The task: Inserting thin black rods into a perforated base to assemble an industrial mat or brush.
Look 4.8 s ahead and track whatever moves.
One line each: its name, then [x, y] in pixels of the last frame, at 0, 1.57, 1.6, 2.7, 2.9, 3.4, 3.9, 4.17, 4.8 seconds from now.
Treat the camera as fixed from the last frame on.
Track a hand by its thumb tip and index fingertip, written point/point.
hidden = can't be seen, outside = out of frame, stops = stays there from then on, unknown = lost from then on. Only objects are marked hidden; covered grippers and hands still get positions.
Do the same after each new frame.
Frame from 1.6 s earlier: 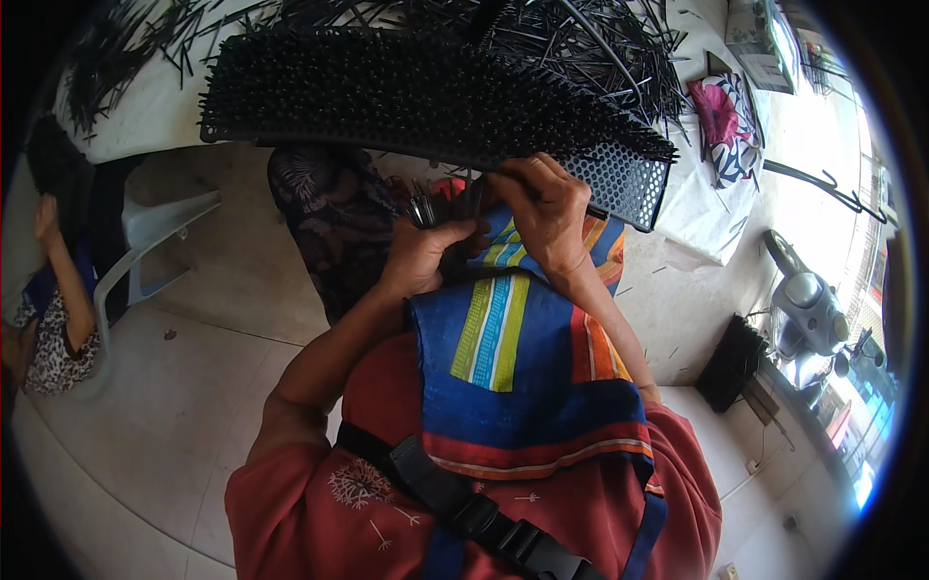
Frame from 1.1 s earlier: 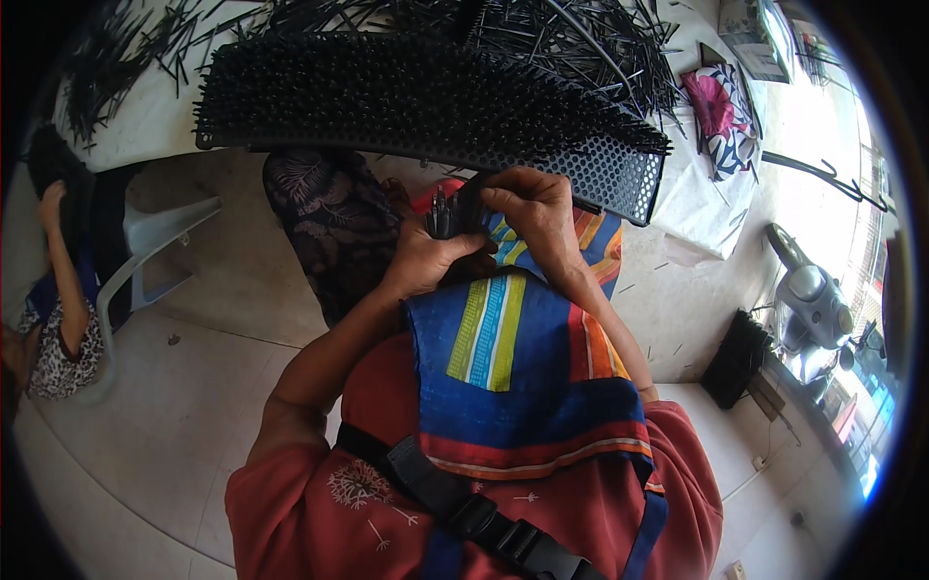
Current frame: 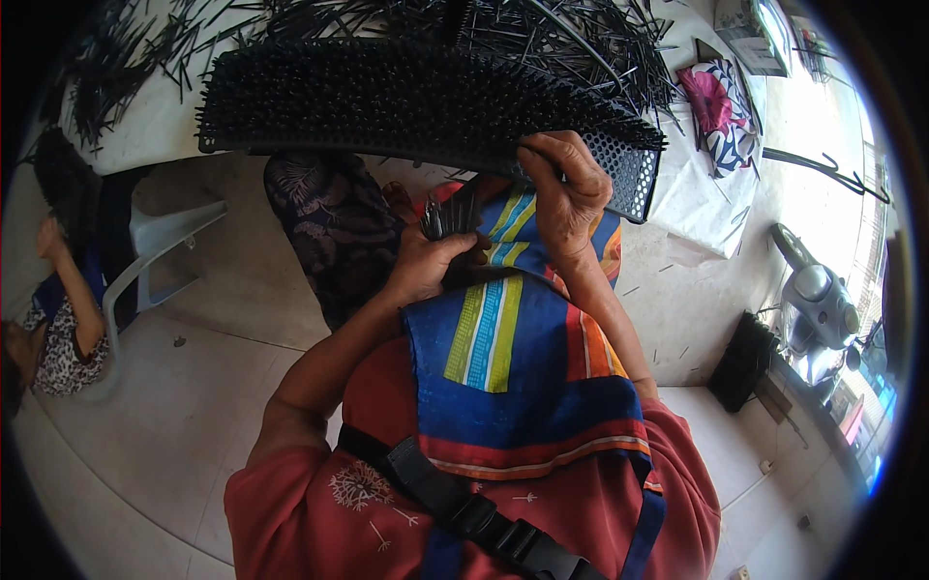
bundle of thin black rods: [451, 222] [448, 208] [448, 207] [462, 204] [462, 203] [469, 205] [462, 205] [459, 204] [475, 208]
left hand: [472, 237]/[477, 226] [474, 220]/[474, 201] [474, 220]/[474, 200] [484, 219]/[487, 202] [486, 216]/[486, 199] [492, 221]/[490, 205] [485, 228]/[482, 205] [482, 221]/[477, 199] [504, 225]/[507, 202]
right hand: [524, 154]/[528, 143] [501, 166]/[508, 161] [504, 170]/[512, 166] [531, 152]/[541, 144] [521, 153]/[529, 142] [523, 155]/[531, 140] [511, 156]/[515, 130] [510, 172]/[509, 150] [511, 203]/[516, 209]

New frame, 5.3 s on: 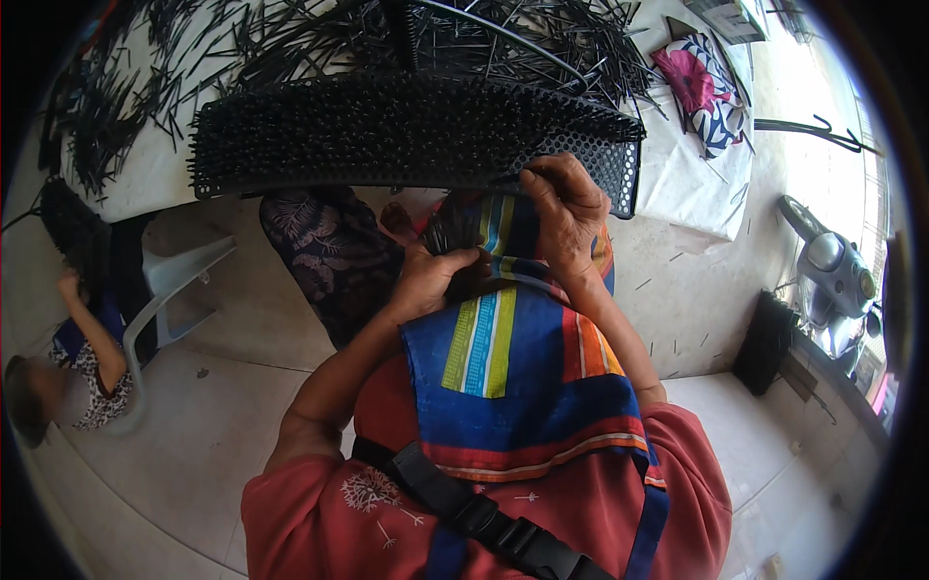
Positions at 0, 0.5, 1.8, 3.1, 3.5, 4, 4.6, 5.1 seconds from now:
black perforated base with bristles: [418, 135] [418, 135] [412, 136] [386, 144] stops
bundle of thin black rods: [451, 236] [452, 238] [471, 248] [521, 222] [488, 213] [485, 207] stops
left hand: [474, 248]/[478, 234] [475, 250]/[479, 238] [482, 276]/[489, 256] [547, 245]/[554, 220] [517, 221]/[521, 207] stops
right hand: [523, 176]/[531, 170] [519, 173]/[525, 165] [582, 193]/[600, 169] [555, 205]/[555, 204] [568, 182]/[563, 186] [537, 140]/[542, 129] [520, 129]/[526, 118] [521, 180]/[523, 172]

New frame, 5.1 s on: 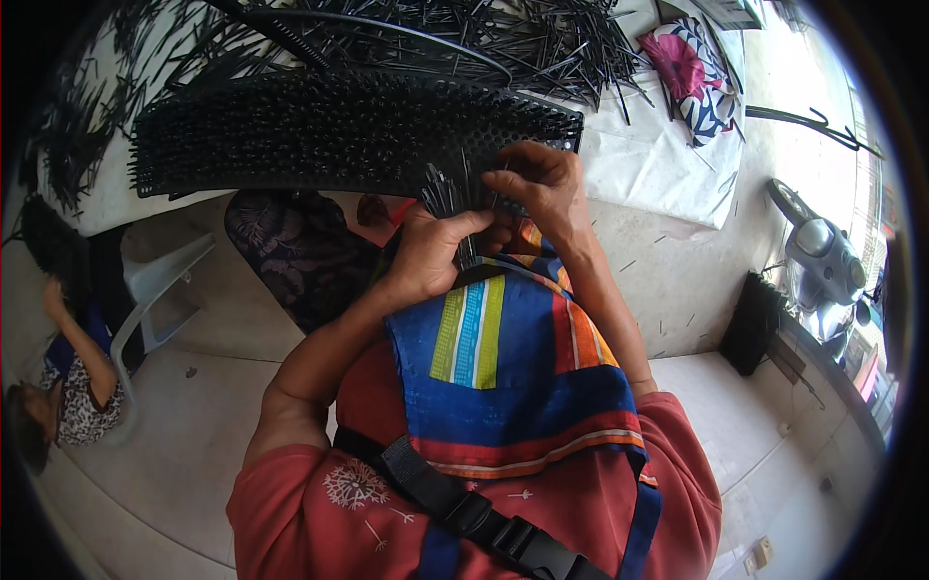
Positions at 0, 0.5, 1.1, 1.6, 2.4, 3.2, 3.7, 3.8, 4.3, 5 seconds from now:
bundle of thin black rods: [453, 202] [458, 200] [455, 201] [461, 206] [454, 216] [460, 207] [465, 204] [468, 203] [471, 196] [489, 199]
left hand: [486, 213]/[490, 198] [490, 214]/[499, 199] [480, 207]/[485, 201] [487, 218]/[495, 210] [482, 232]/[487, 223] [494, 220]/[496, 203] [492, 216]/[500, 206] [493, 216]/[502, 208] [495, 207]/[505, 205] [505, 215]/[513, 219]
right hand: [493, 176]/[496, 167] [496, 178]/[499, 173] [533, 137]/[540, 126] [533, 138]/[541, 127] [499, 183]/[502, 180] [505, 201]/[505, 204] [549, 143]/[558, 133] [547, 145]/[555, 135] [528, 143]/[536, 135] [589, 151]/[588, 149]

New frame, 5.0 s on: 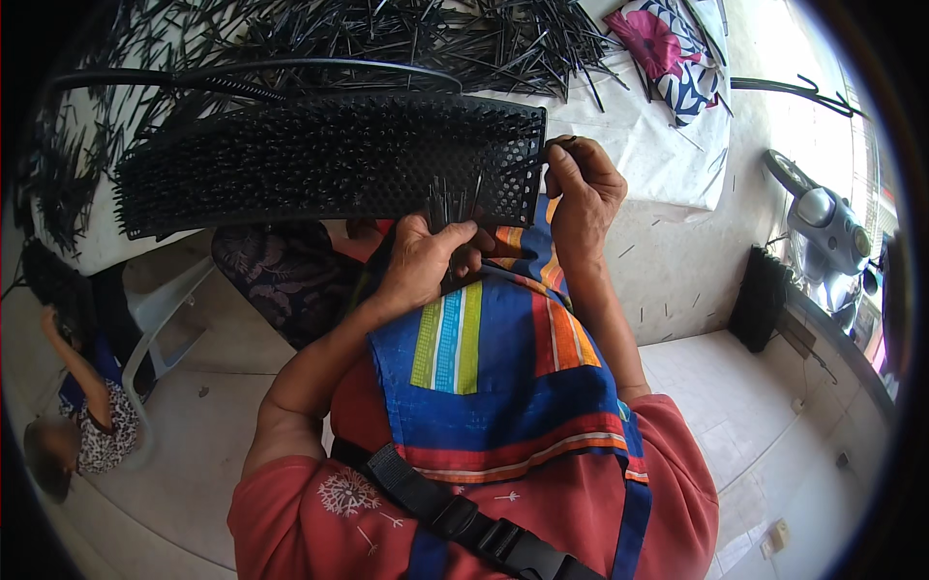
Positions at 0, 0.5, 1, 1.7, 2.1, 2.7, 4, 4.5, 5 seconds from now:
bundle of thin black rods: [454, 210] [453, 204] [467, 206] [467, 203] [441, 203] [461, 236] [457, 217] [462, 223] [437, 215]
thin black rod: hidden hidden hidden [490, 207] [532, 176] [546, 137] hidden hidden hidden
left hand: [472, 224]/[481, 228] [476, 213]/[484, 216] [494, 213]/[504, 208] [496, 210]/[504, 206] [470, 209]/[479, 211] [479, 250]/[491, 248] [484, 229]/[491, 227] [496, 233]/[501, 214] [474, 219]/[478, 204]
right hand: [553, 149]/[551, 147] [515, 152]/[520, 140] [497, 192]/[497, 187] [500, 197]/[503, 201] [552, 165]/[553, 169] [557, 139]/[565, 134] [533, 148]/[534, 135] [502, 203]/[504, 205] [535, 183]/[533, 185]

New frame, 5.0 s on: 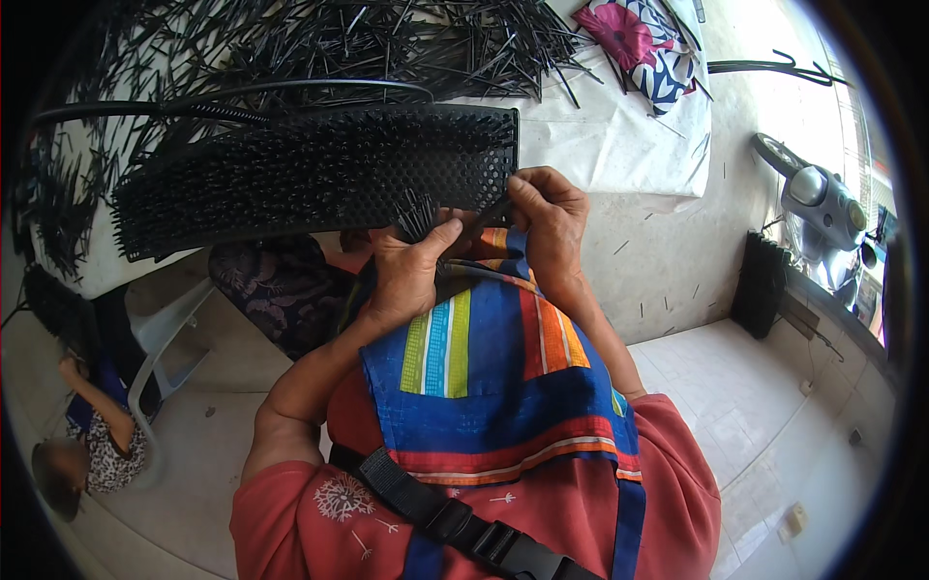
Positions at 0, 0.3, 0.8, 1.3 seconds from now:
bundle of thin black rods: [418, 220] [444, 230] [428, 240] [417, 240]
thin black rod: [486, 215] [513, 148] [499, 142] hidden
left hand: [454, 222]/[457, 207] [465, 234]/[479, 240] [445, 252]/[456, 248] [436, 253]/[446, 248]
right hand: [511, 182]/[509, 184] [535, 146]/[542, 141] [505, 147]/[510, 140] [508, 141]/[511, 135]

